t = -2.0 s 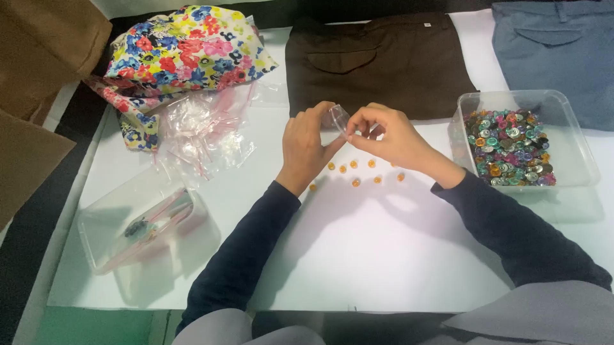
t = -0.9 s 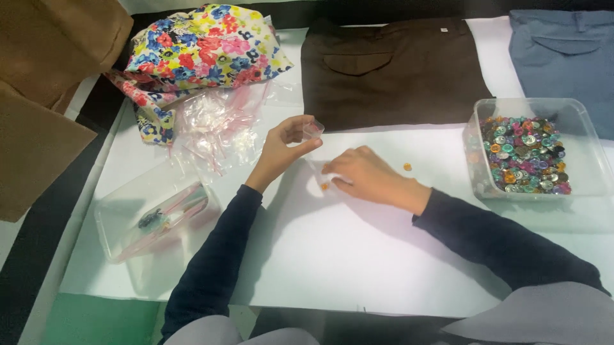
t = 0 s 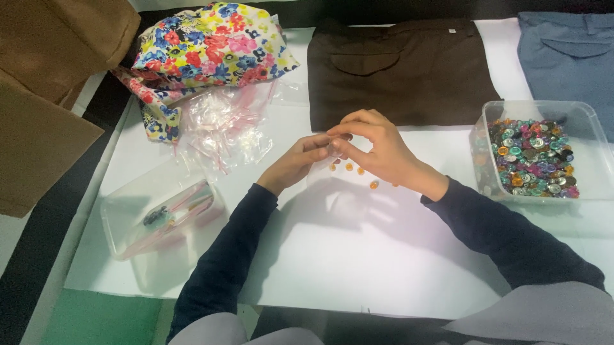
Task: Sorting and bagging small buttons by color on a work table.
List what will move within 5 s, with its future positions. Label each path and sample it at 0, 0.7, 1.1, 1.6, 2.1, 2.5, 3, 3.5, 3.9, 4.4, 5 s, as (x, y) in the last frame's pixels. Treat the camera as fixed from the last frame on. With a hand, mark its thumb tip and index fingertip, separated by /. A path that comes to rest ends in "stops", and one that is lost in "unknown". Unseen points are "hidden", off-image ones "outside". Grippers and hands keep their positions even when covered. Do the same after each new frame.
small clear zip bag: (328, 156) (303, 134) (314, 140) (336, 151) (358, 112) (362, 117) (350, 146) (338, 165) (340, 164) (334, 166) (304, 133)
orange button: (337, 161) (322, 153) (314, 150) hidden hidden hidden hidden hidden hidden hidden hidden
orange button: (333, 167) (344, 139) (350, 124) hidden hidden hidden hidden hidden hidden hidden hidden
left hand: (329, 146)/(349, 136) (283, 109)/(316, 104) (296, 111)/(335, 116) (333, 131)/(360, 146) (340, 144)/(345, 130) (344, 145)/(343, 144) (335, 123)/(351, 113) (333, 140)/(372, 143) (338, 139)/(371, 143) (340, 147)/(372, 147) (285, 105)/(326, 101)
right hand: (334, 145)/(333, 136) (337, 174)/(331, 173) (352, 128)/(346, 115) (351, 148)/(351, 146) (390, 103)/(387, 102) (389, 111)/(383, 113) (371, 136)/(367, 132) (362, 150)/(363, 156) (366, 145)/(360, 139) (348, 147)/(345, 145) (352, 169)/(346, 165)

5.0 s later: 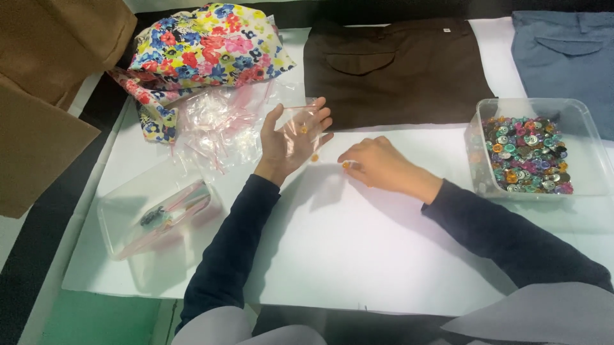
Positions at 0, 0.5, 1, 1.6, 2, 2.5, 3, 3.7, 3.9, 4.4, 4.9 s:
small clear zip bag: (300, 132) (310, 140) (327, 157) (309, 135) (326, 131) (355, 135) (355, 142) (317, 118) (331, 142) (338, 141) (336, 140)
orange button: (345, 165) (352, 118) hidden hidden hidden hidden hidden hidden hidden hidden hidden
orange button: (357, 169) (357, 169) (357, 169) (350, 171) (346, 155) (376, 119) hidden hidden hidden hidden hidden
orange button: (369, 164) (369, 164) (369, 164) (369, 164) (369, 164) (369, 164) (369, 164) (366, 163) (361, 155) (357, 134) hidden
left hand: (281, 105)/(322, 100) (311, 133)/(334, 109) (336, 145)/(362, 142) (288, 127)/(325, 102) (345, 151)/(340, 98) (367, 152)/(357, 108) (376, 157)/(365, 116) (333, 123)/(311, 88) (343, 140)/(348, 120) (358, 151)/(344, 116) (348, 136)/(329, 104)
right hand: (349, 169)/(343, 164) (351, 121)/(354, 112) (341, 139)/(338, 137) (354, 176)/(349, 172) (356, 162)/(350, 161) (377, 120)/(378, 99) (368, 136)/(363, 115) (371, 166)/(365, 164) (363, 161)/(360, 158) (357, 141)/(354, 131) (363, 127)/(362, 119)

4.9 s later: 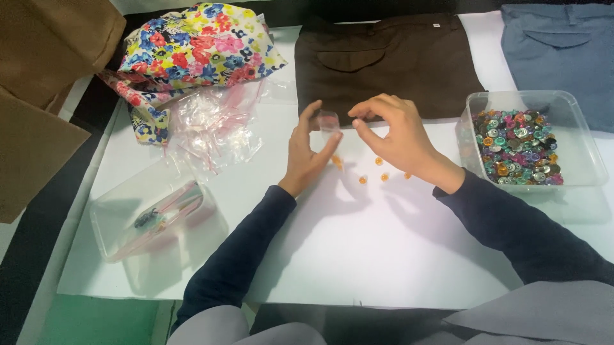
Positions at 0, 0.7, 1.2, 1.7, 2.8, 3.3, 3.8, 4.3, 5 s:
small clear zip bag: (329, 137) (308, 126) (336, 137) (336, 135) (348, 143) (330, 128) (343, 144) (340, 139) (367, 132)
orange button: (363, 179) (359, 149) (355, 122) hidden hidden hidden hidden hidden hidden
orange button: (378, 161) (378, 161) (378, 161) (378, 161) (363, 120) hidden hidden hidden hidden
orange button: (385, 176) (385, 176) (385, 176) (385, 176) (385, 176) (383, 176) (353, 134) hidden hidden
left hand: (341, 132)/(321, 101) (321, 115)/(295, 98) (359, 145)/(336, 112) (349, 134)/(331, 109) (370, 156)/(357, 118) (347, 133)/(329, 103) (360, 156)/(350, 119) (359, 147)/(346, 115) (381, 137)/(366, 106)
right hand: (356, 123)/(354, 115) (354, 159)/(349, 154) (356, 131)/(355, 109) (359, 123)/(357, 107) (367, 128)/(364, 116) (386, 184)/(382, 179) (358, 139)/(355, 131) (400, 160)/(393, 157) (402, 166)/(398, 156)

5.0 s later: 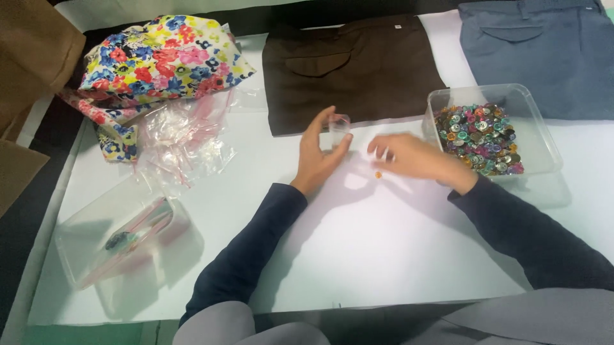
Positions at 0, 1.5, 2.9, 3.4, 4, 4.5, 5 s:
small clear zip bag: (338, 132) (315, 135) (320, 141) (318, 143) (319, 144) (320, 146) (323, 151)
left hand: (351, 136)/(334, 107) (309, 134)/(289, 112) (321, 157)/(316, 156) (326, 166)/(316, 156) (327, 167)/(319, 160) (329, 168)/(322, 155) (322, 161)/(320, 155)
right hand: (375, 163)/(371, 154) (320, 141)/(312, 145) (321, 159)/(316, 149) (326, 153)/(321, 149) (328, 151)/(323, 147) (322, 157)/(320, 154) (323, 156)/(322, 154)

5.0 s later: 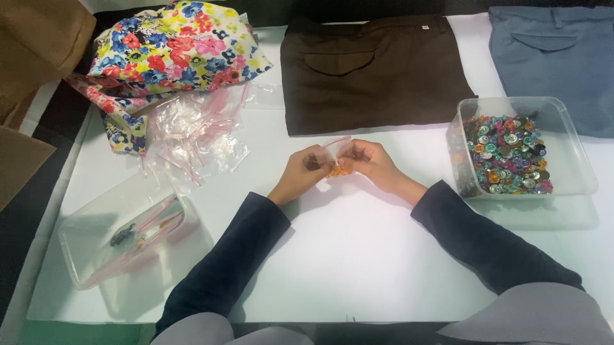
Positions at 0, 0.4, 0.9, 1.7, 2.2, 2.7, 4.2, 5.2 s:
small clear zip bag: (337, 157) (333, 157) (335, 150) (342, 150) (341, 147) (343, 146) (333, 149) (334, 147)
right hand: (337, 163)/(336, 160) (338, 163)/(336, 160) (342, 155)/(339, 153) (341, 162)/(337, 157) (333, 176)/(329, 155) (335, 170)/(333, 157) (343, 159)/(337, 157) (338, 163)/(337, 158)

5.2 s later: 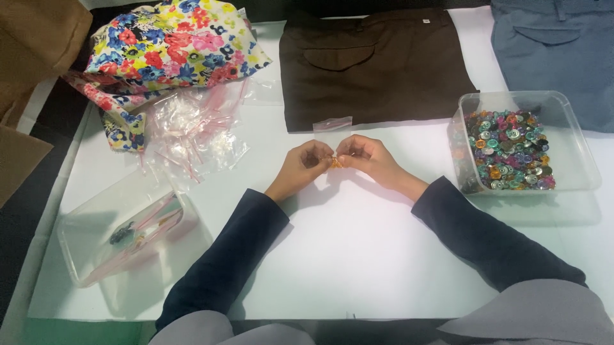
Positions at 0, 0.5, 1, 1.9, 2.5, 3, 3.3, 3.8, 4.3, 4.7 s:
small clear zip bag: (334, 144) (333, 144) (333, 143) (344, 167) (337, 167) (337, 171) (336, 170) (337, 167) (344, 173) (342, 177)
left hand: (332, 162)/(331, 157) (331, 164)/(328, 159) (330, 156)/(330, 151) (338, 177)/(338, 169) (325, 150)/(327, 153) (321, 148)/(322, 153) (321, 147)/(322, 153) (323, 147)/(326, 147) (329, 152)/(330, 151) (332, 154)/(333, 154)
right hand: (338, 160)/(337, 155) (341, 159)/(337, 152) (342, 156)/(340, 152) (345, 156)/(340, 160) (348, 145)/(342, 150) (347, 146)/(348, 156) (348, 145)/(349, 155) (348, 144)/(347, 151) (344, 151)/(343, 151) (343, 155)/(342, 157)

